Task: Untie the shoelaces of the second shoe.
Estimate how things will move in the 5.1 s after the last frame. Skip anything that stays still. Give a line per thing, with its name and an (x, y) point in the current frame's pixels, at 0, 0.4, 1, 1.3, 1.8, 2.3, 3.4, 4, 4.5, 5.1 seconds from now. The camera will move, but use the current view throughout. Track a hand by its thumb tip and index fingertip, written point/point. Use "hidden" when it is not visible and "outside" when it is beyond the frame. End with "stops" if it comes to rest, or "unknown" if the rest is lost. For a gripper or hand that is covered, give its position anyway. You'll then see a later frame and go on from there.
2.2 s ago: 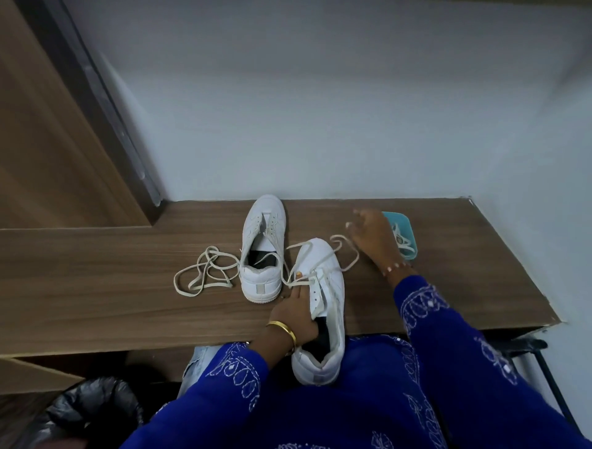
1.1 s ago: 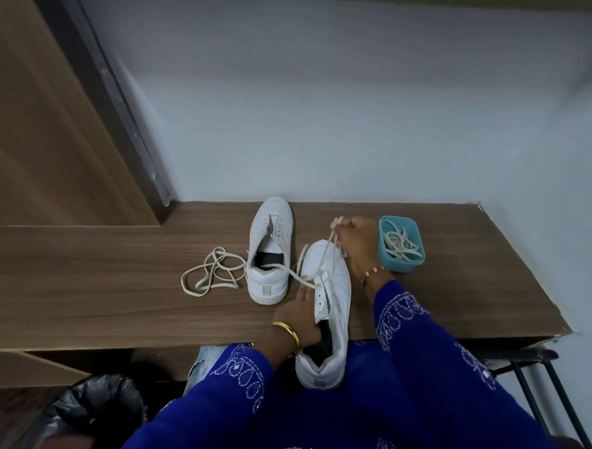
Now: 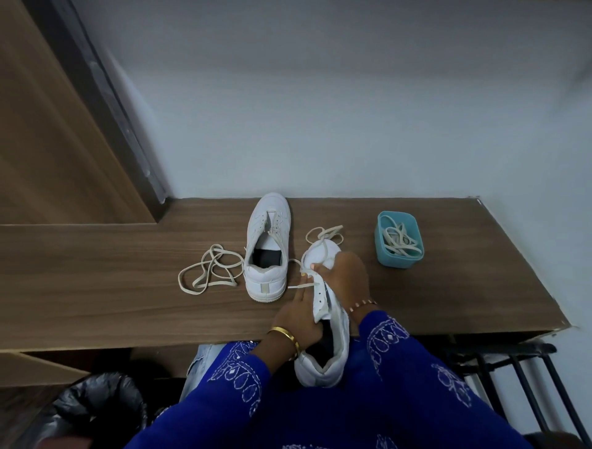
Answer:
old off-white shoelace: (319, 248) (311, 243) (343, 193) (326, 223) (305, 246) (304, 242) (337, 209) (355, 209) (326, 237) (313, 244)
left hand: (317, 318)/(311, 273) (317, 319)/(311, 276) (316, 320)/(310, 272) (320, 320)/(310, 272) (318, 319)/(311, 269) (320, 321)/(311, 272) (331, 262)/(297, 218) (355, 268)/(356, 250) (292, 209)/(309, 219) (297, 185)/(303, 202)
right hand: (314, 261)/(333, 268) (321, 256)/(319, 260) (351, 150)/(348, 151) (339, 221)/(345, 243) (304, 266)/(315, 258) (304, 261)/(305, 263) (348, 180)/(341, 183) (376, 163)/(369, 165) (355, 216)/(351, 223) (309, 282)/(306, 284)

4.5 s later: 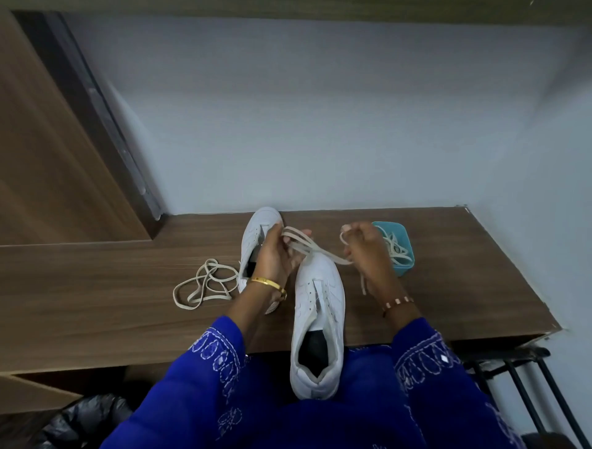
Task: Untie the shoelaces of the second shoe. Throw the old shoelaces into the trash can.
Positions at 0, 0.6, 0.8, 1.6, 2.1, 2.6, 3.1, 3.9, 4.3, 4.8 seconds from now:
white sneaker: (318, 322) (318, 322) (318, 322) (318, 322) (318, 322) (318, 322) (318, 322) (313, 304) (312, 270) (311, 266)
white sneaker: (258, 253) (258, 253) (258, 253) (258, 253) (258, 253) (258, 253) (258, 253) (263, 262) (270, 261) (269, 262)
old off-white shoelace: (316, 247) (304, 255) (308, 254) (315, 269) (243, 257) (205, 273) (204, 274) (212, 278) stops
left hand: (283, 221)/(299, 231) (286, 199)/(293, 215) (261, 219)/(265, 233) (314, 264)/(320, 283) (225, 242)/(246, 257) (192, 276)/(189, 283) (229, 276)/(217, 268) (277, 292)/(280, 276) (287, 292)/(289, 276) (286, 292)/(286, 281)
right hand: (343, 227)/(340, 233) (301, 292)/(299, 294) (334, 258)/(326, 262) (322, 254)/(315, 255) (246, 253)/(242, 248) (212, 269)/(209, 269) (256, 275)/(266, 286) (303, 295)/(308, 279) (309, 267)/(310, 245) (307, 261)/(307, 242)

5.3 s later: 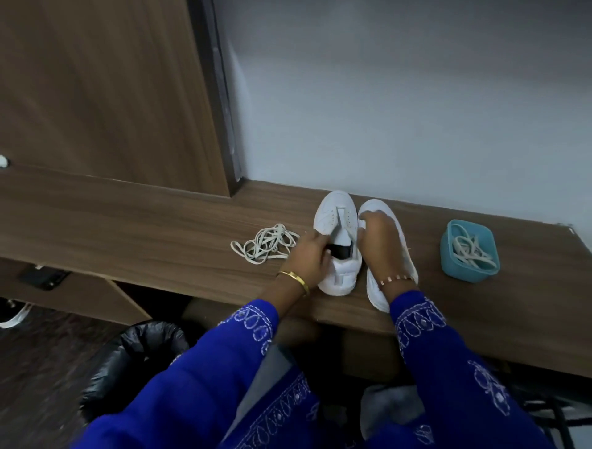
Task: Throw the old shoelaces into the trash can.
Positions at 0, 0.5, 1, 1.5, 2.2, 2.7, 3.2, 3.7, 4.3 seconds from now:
white sneaker: (386, 255) (353, 221) stops
old off-white shoelace: (261, 246) (269, 242) (246, 213) (232, 229) (237, 245) (250, 249) (257, 261) (255, 272) (142, 303)
old off-white shoelace: (277, 240) (283, 242) (275, 241) (256, 247) (325, 174) (289, 220) (282, 244) (273, 250) (165, 273)
left hand: (324, 250)/(329, 240) (280, 256)/(273, 234) (239, 216)/(245, 209) (225, 216)/(232, 214) (216, 229)/(221, 232) (234, 220)/(241, 228) (249, 249)/(251, 244) (248, 258)/(247, 256) (128, 293)/(130, 281)
right hand: (368, 227)/(362, 220) (294, 242)/(290, 241) (293, 235)/(297, 225) (275, 242)/(277, 245) (330, 158)/(328, 151) (293, 199)/(294, 201) (297, 265)/(276, 219) (294, 237)/(294, 241) (148, 273)/(149, 265)

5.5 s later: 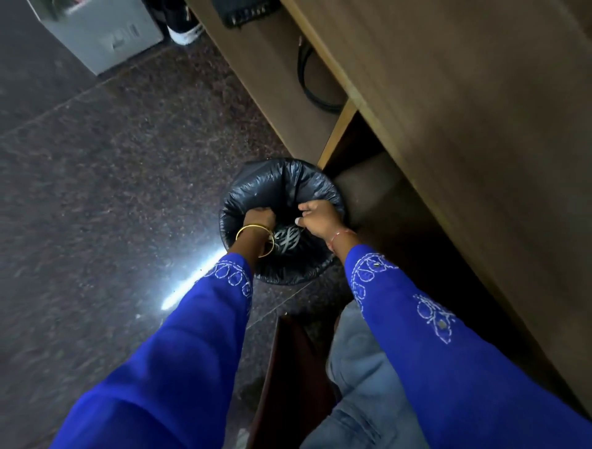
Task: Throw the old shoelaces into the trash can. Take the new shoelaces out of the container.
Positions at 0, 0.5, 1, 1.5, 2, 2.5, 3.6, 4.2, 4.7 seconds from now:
left hand: (264, 213)/(264, 216) (313, 180)/(311, 165) outside outside outside outside outside outside outside
right hand: (296, 222)/(301, 208) (342, 197)/(342, 205) outside outside outside outside outside outside outside

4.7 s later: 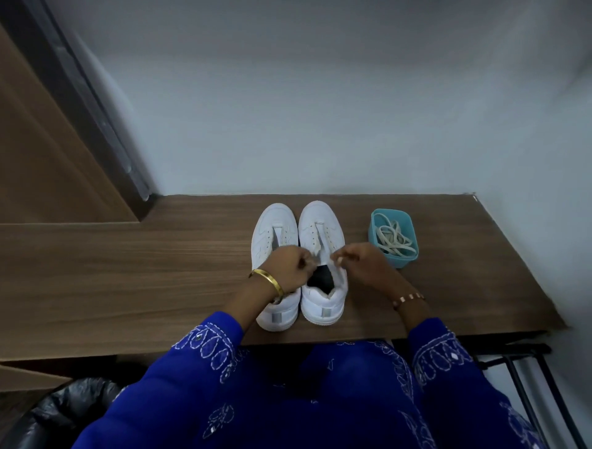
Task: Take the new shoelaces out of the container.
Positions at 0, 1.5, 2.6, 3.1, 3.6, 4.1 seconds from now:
new white shoelace: (394, 237) (434, 166) (356, 191) (355, 217) (382, 237) (381, 224)
left hand: (310, 262)/(306, 269) (403, 211)/(409, 227) (332, 154)/(342, 159) (282, 185)/(291, 179) (315, 203)/(327, 202) (345, 210)/(360, 206)
right hand: (341, 259)/(332, 259) (485, 117)/(479, 114) (426, 235)/(427, 245) (431, 231)/(426, 237) (437, 197)/(423, 207) (436, 164)/(425, 178)

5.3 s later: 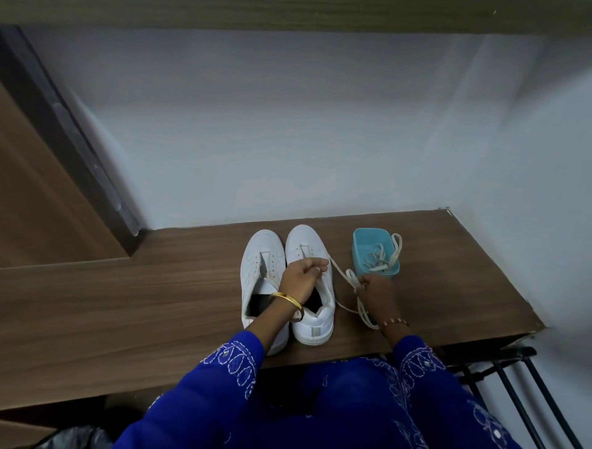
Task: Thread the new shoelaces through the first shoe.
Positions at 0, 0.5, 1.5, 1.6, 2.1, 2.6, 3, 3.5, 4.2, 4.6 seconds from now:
white sneaker: (311, 284) (311, 284) (262, 290) (262, 290) (294, 296) stops
white sneaker: (263, 287) (263, 287) (208, 287) stops
new white shoelace: (356, 292) (341, 282) (356, 298) (356, 298) (356, 298) (354, 293) (319, 288) (299, 281) (307, 300) (321, 318)
left hand: (313, 272)/(327, 265) (293, 287)/(295, 264) (235, 295)/(241, 275) (237, 297)/(242, 279) (273, 308)/(276, 283) (278, 297)/(283, 278) (295, 277)/(298, 272) (284, 269)/(285, 275) (279, 262)/(283, 266) (294, 269)/(295, 278)
right hand: (356, 287)/(358, 286) (334, 272)/(340, 274) (281, 304)/(278, 291) (279, 304)/(277, 291) (311, 310)/(310, 303) (346, 314)/(351, 312) (314, 273)/(314, 272) (296, 287)/(307, 287) (305, 287)/(304, 284) (292, 257)/(304, 280)

